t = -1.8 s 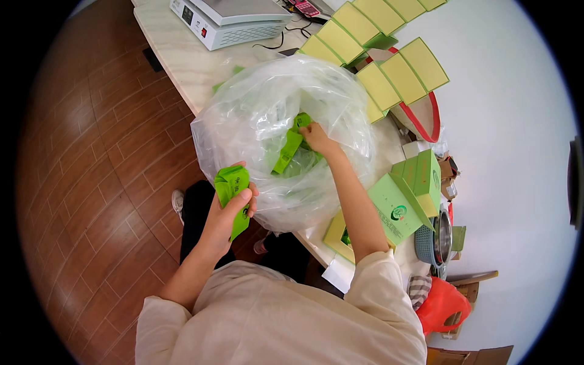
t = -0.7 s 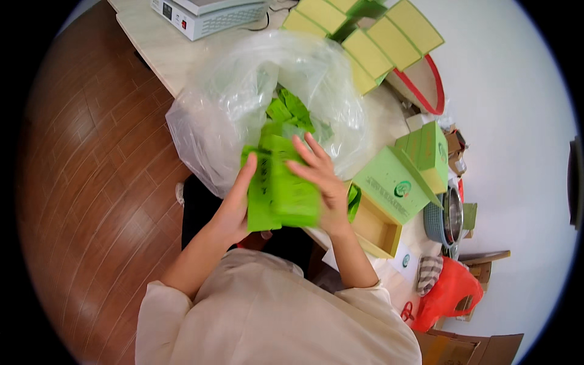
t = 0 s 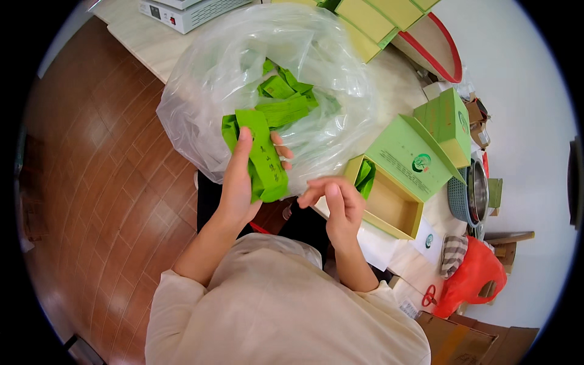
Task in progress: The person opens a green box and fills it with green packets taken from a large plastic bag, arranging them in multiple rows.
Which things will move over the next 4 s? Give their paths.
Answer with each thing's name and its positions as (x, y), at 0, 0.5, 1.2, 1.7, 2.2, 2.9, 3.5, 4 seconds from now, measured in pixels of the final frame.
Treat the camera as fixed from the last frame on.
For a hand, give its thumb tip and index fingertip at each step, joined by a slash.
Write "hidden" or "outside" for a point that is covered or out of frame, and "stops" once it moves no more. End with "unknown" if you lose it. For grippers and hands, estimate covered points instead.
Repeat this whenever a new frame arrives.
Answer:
bunch of green packets: (259, 153) (245, 169) (228, 176) (248, 155) (240, 161) (220, 169) (258, 184) (251, 182)
left hand: (240, 130)/(271, 127) (247, 157)/(244, 128) (232, 165)/(228, 137) (266, 148)/(243, 119) (242, 147)/(228, 125) (218, 156)/(210, 132) (259, 171)/(258, 147) (248, 169)/(253, 152)
right hand: (327, 186)/(309, 182) (296, 90)/(297, 77) (295, 78)/(299, 60) (298, 123)/(281, 122) (279, 99)/(281, 82) (304, 89)/(293, 79) (280, 180)/(273, 183) (287, 227)/(301, 216)

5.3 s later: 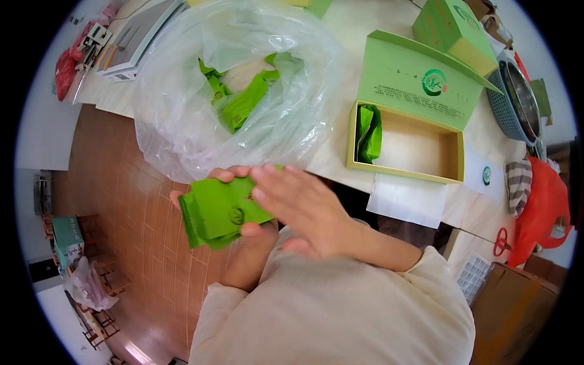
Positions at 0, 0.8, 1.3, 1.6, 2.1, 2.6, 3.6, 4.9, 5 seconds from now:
bunch of green packets: (226, 210) (249, 169) (399, 125) (404, 137) (400, 140) (398, 138) (387, 153) (387, 144) (387, 144)
left hand: (240, 226)/(180, 185) (221, 152)/(276, 106) (416, 114)/(391, 84) (412, 119)/(392, 98) (400, 115)/(394, 102) (401, 105)/(398, 96) (397, 114)/(393, 107) outside (198, 355)/(150, 349)
right hand: (284, 222)/(272, 178) (348, 169)/(336, 155) (423, 114)/(416, 92) (424, 113)/(411, 99) (410, 119)/(403, 108) (400, 123)/(402, 99) (396, 125)/(403, 126) (287, 106)/(292, 94) (266, 93)/(274, 80)

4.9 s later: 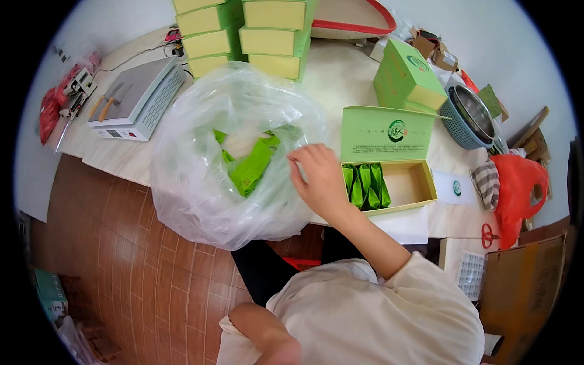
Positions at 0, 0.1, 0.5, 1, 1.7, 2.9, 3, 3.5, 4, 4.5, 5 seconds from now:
bunch of green packets: (254, 164) (254, 164) (259, 150) (306, 229) (299, 250) (255, 258) (252, 263) (232, 260) (253, 224) (278, 221) (270, 224)
left hand: outside outside (278, 288)/(226, 253) (307, 233)/(259, 213) (296, 243)/(281, 215) (245, 244)/(245, 219) (251, 249)/(245, 223) (224, 251)/(221, 222) (238, 209)/(240, 188) (282, 209)/(271, 185) (251, 210)/(251, 187)
right hand: (293, 167)/(298, 157) (271, 158)/(278, 146) (272, 146)/(279, 143) (336, 229)/(342, 218) (322, 265)/(316, 256) (271, 142)/(266, 133) (282, 143)/(277, 131) (268, 147)/(263, 126) (285, 246)/(269, 225) (304, 258)/(293, 251) (298, 242)/(297, 214)

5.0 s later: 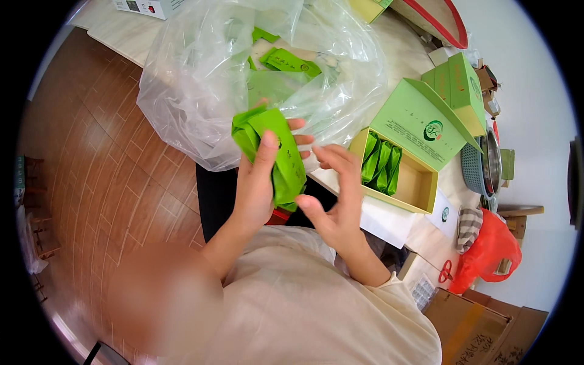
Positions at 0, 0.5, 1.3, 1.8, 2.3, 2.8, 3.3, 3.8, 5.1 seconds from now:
bunch of green packets: (272, 155) (254, 157) (179, 279) (208, 240) (214, 243) (220, 234) (245, 229) (250, 244) (254, 209)
left hand: (260, 127)/(267, 102) (217, 149)/(248, 106) (158, 266)/(188, 231) (177, 228)/(227, 206) (200, 244)/(216, 201) (206, 238)/(222, 197) (263, 234)/(248, 188) (269, 247)/(256, 209) (278, 208)/(244, 147)
right hand: (297, 191)/(313, 157) (257, 210)/(273, 150) (167, 214)/(153, 178) (218, 176)/(211, 165) (226, 240)/(216, 211) (236, 235)/(234, 229) (292, 102)/(288, 94) (259, 44)/(263, 32) (310, 167)/(295, 134)

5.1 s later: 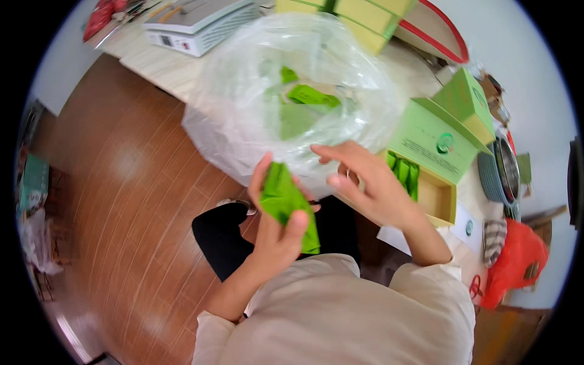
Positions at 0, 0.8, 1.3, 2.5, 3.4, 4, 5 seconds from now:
bunch of green packets: (288, 206) (426, 190) (416, 193) (413, 182) stops
green packet: (313, 96) (313, 96) (313, 96) (313, 96) (270, 188) (274, 255) (244, 221)
left hand: (308, 209)/(278, 162) (435, 178)/(421, 168) (415, 173)/(417, 155) (408, 219)/(410, 184) (239, 204)/(255, 162) (251, 239)/(276, 233) (219, 214)/(236, 199)
right hand: (334, 175)/(320, 149) (431, 183)/(429, 170) (419, 182)/(423, 176) (413, 146)/(412, 147) (271, 204)/(271, 152) (266, 237)/(261, 213) (279, 242)/(282, 232)

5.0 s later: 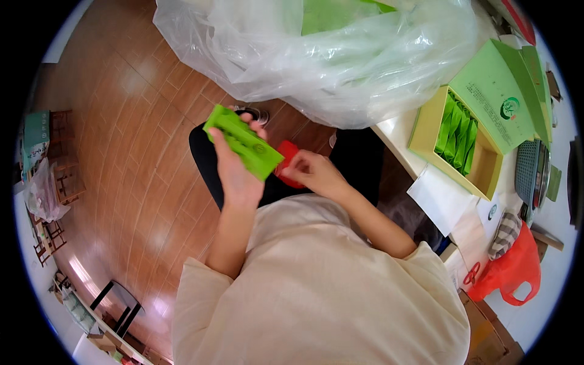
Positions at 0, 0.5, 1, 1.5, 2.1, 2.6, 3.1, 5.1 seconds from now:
green packet: (244, 142) (239, 143) (260, 158) (281, 178) (293, 165) (295, 168) (303, 163) (447, 158)
left hand: (210, 132)/(237, 111) (212, 129)/(237, 116) (246, 129)/(266, 129) (267, 137)/(284, 138) (282, 151)/(278, 153) (284, 153)/(283, 148) (309, 177)/(306, 154) (447, 159)/(447, 120)
right hand: (287, 169)/(293, 156) (288, 148)/(292, 126) (271, 185)/(275, 162) (284, 156)/(286, 143) (312, 137)/(304, 135) (311, 151)/(314, 147) (319, 149)/(313, 136) (441, 168)/(424, 174)

